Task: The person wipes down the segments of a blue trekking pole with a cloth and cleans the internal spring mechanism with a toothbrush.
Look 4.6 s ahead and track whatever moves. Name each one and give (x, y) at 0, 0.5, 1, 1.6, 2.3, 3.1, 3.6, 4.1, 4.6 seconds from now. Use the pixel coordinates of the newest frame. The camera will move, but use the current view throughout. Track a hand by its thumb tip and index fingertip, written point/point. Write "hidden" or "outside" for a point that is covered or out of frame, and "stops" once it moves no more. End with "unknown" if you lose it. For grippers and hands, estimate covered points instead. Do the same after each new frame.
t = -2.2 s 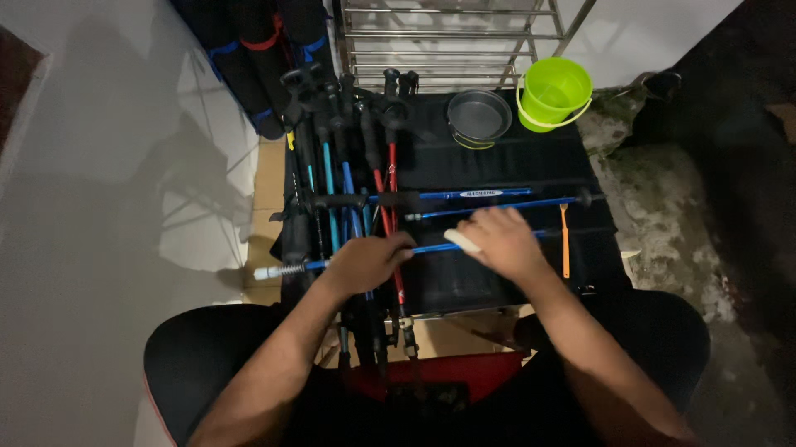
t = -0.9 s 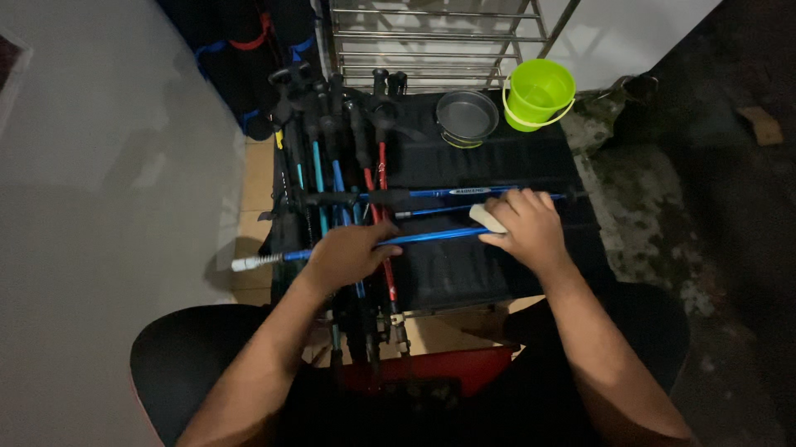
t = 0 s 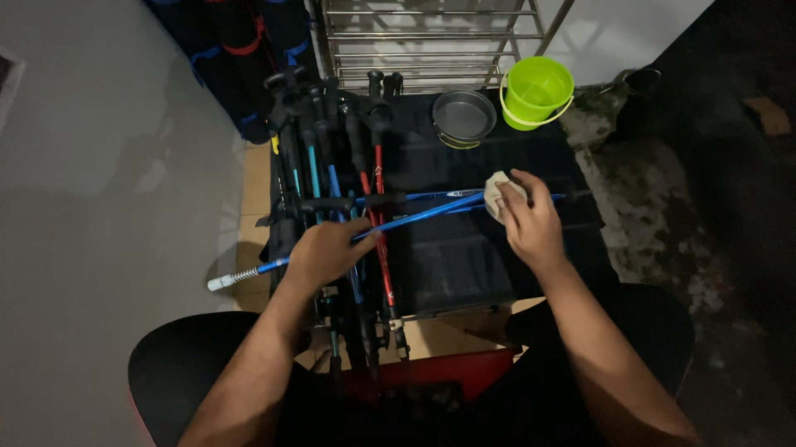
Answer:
blue pole segment with spring: (371, 232) (363, 243) (369, 238) (362, 232) (360, 237) (381, 233) (378, 251) (374, 235) (387, 248)
cream cloth: (500, 196) (508, 232) (507, 220) (529, 209) (512, 232) (532, 240) (547, 245) (534, 290) (574, 242)
left hand: (375, 235)/(369, 236) (385, 243)/(371, 245) (381, 240)/(373, 246) (373, 236)/(367, 234) (378, 238)/(374, 233) (397, 242)/(385, 237) (466, 238)/(453, 241) (473, 254)/(461, 241) (459, 244)/(440, 258)
right hand: (500, 202)/(499, 184) (519, 195)/(512, 201) (517, 194)/(509, 196) (547, 191)/(526, 183) (516, 208)/(509, 212) (489, 231)/(495, 224) (476, 235)/(479, 227) (476, 261)/(491, 259) (487, 236)/(488, 220)

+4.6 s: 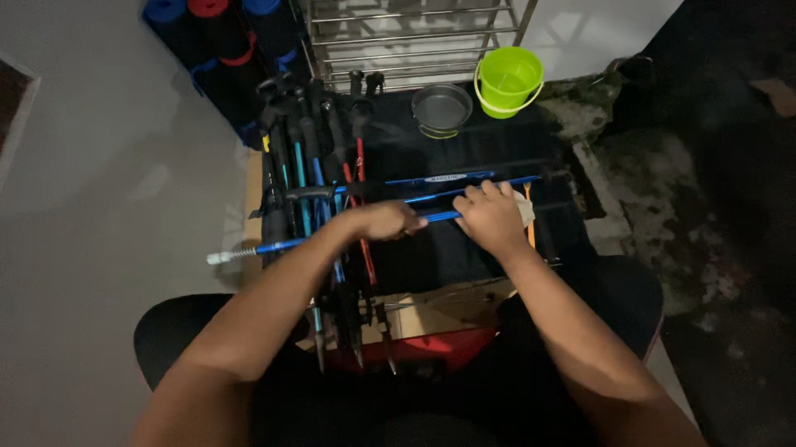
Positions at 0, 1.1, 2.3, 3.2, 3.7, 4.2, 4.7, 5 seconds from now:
blue pole segment with spring: (363, 230) (399, 213) (445, 221) (427, 137) (336, 192) (320, 204) (340, 200) (336, 200)
cream cloth: (524, 209) (554, 192) (450, 230) (449, 250) stops
left hand: (426, 220)/(409, 234) (320, 242)/(311, 243) (382, 238)/(372, 236) (419, 227)/(430, 233) (383, 232)/(391, 224) (340, 211)/(339, 198) (349, 211)/(356, 199) (353, 211)/(358, 185)
right hand: (460, 217)/(461, 202) (494, 204)/(494, 182) (448, 195)/(460, 207) (409, 220)/(416, 216) (419, 246)/(415, 247) (458, 208)/(452, 208) (418, 217)/(421, 197) (411, 223)/(416, 203)

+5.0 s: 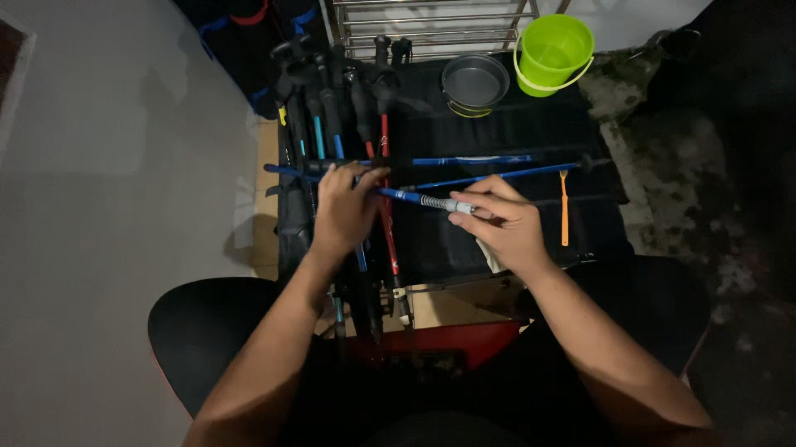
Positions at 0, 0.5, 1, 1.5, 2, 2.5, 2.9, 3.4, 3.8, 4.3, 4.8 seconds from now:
blue pole segment with spring: (363, 187) (351, 205) (321, 211) (305, 211) (305, 212) (295, 211) (300, 212) (327, 199) (328, 200) (353, 198) (353, 199)
left hand: (378, 198)/(385, 170) (437, 217)/(439, 204) (437, 216)/(438, 199) (437, 217)/(438, 202) (440, 215)/(436, 207) (438, 216)/(435, 206) stops
right hand: (448, 219)/(454, 196) (449, 220)/(448, 200) (462, 216)/(461, 195) (458, 217)/(453, 200) (459, 218)/(455, 204) (460, 219)/(456, 201) (460, 219)/(456, 200) (476, 217)/(459, 204) (471, 217)/(457, 203) (463, 228)/(450, 202) (459, 227)/(449, 204)

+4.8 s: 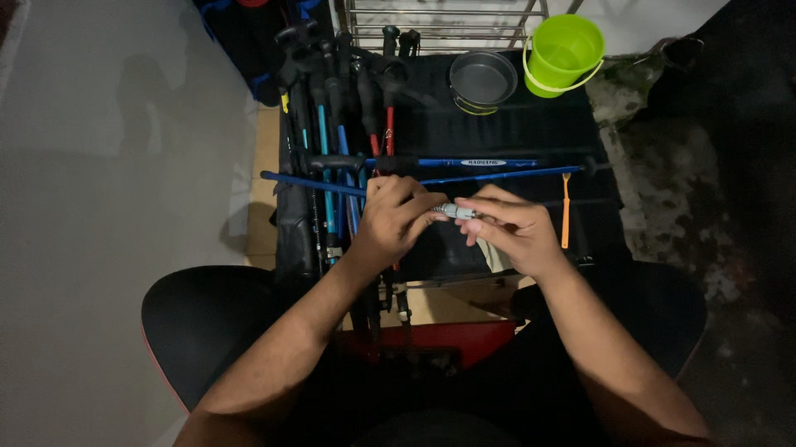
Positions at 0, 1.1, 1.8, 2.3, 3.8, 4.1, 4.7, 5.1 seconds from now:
blue pole segment with spring: (361, 192) (341, 211) (339, 208) (337, 208) (326, 219) (331, 218) (336, 209) (345, 213)
cream cloth: (495, 253) (495, 253) (495, 253) (495, 253) (519, 197) (467, 217) (457, 221) (464, 222)
left hand: (442, 217)/(444, 201) (423, 213)/(421, 200) (429, 215)/(431, 202) (425, 214)/(426, 201) (415, 209)/(414, 194) (419, 203)/(418, 192) (415, 199)/(415, 185) (424, 203)/(425, 193)
right hand: (468, 226)/(459, 203) (488, 209)/(485, 196) (475, 214)/(477, 209) (495, 237)/(516, 204) (516, 176)/(525, 167) (464, 205)/(469, 188) (469, 194)/(465, 209) (476, 194)/(473, 219)

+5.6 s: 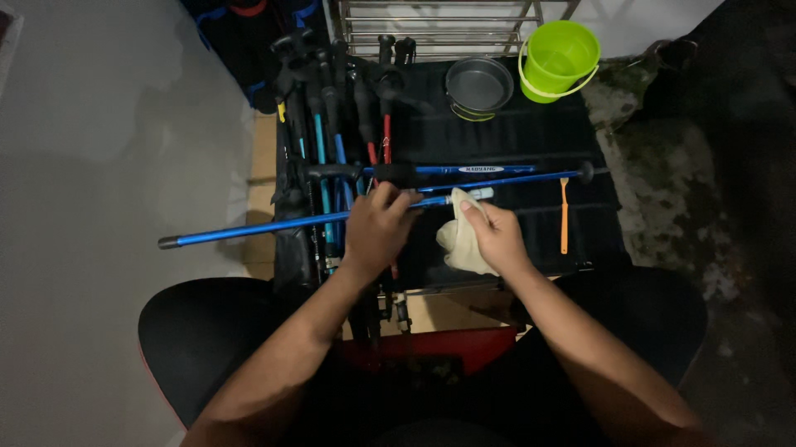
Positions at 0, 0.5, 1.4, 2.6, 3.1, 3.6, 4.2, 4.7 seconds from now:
orange toothbrush: (565, 216) (565, 216) (463, 210) (469, 202) (460, 207) (457, 205) (459, 211) (451, 213)
left hand: (417, 211)/(418, 199) (408, 209)/(405, 194) (415, 207)/(415, 195) (414, 203)/(411, 195) (412, 199)/(406, 190) (409, 196)/(406, 185) (408, 199)/(406, 186) (411, 201)/(409, 191)
right hand: (465, 209)/(465, 228) (548, 205)/(582, 197) (465, 220)/(461, 218) (471, 210)/(466, 208) (457, 217)/(453, 214) (458, 214)/(455, 209) (461, 220)/(455, 218) (450, 222)/(449, 221)

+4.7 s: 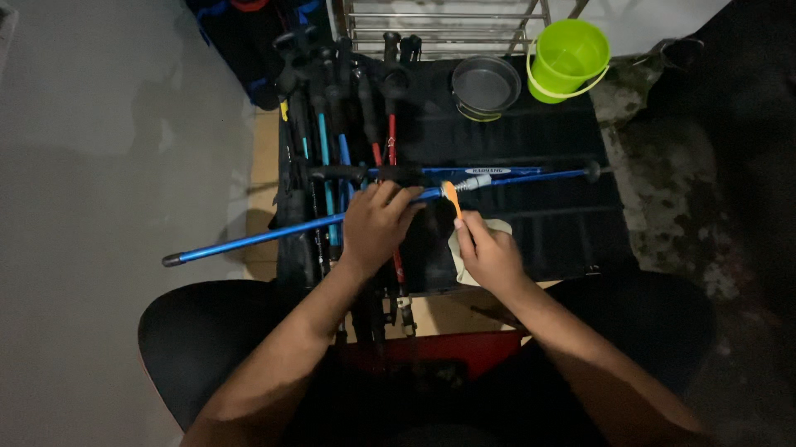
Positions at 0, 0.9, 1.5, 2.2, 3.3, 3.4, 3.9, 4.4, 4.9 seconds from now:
blue pole segment with spring: (331, 220) (323, 216) (334, 222) (318, 222) (318, 238) (319, 235) (335, 228) (330, 228) (329, 233)
orange toothbrush: (460, 219) (453, 206) (455, 219) (449, 221) (462, 238) (471, 236) (464, 239) (453, 227) (468, 214)

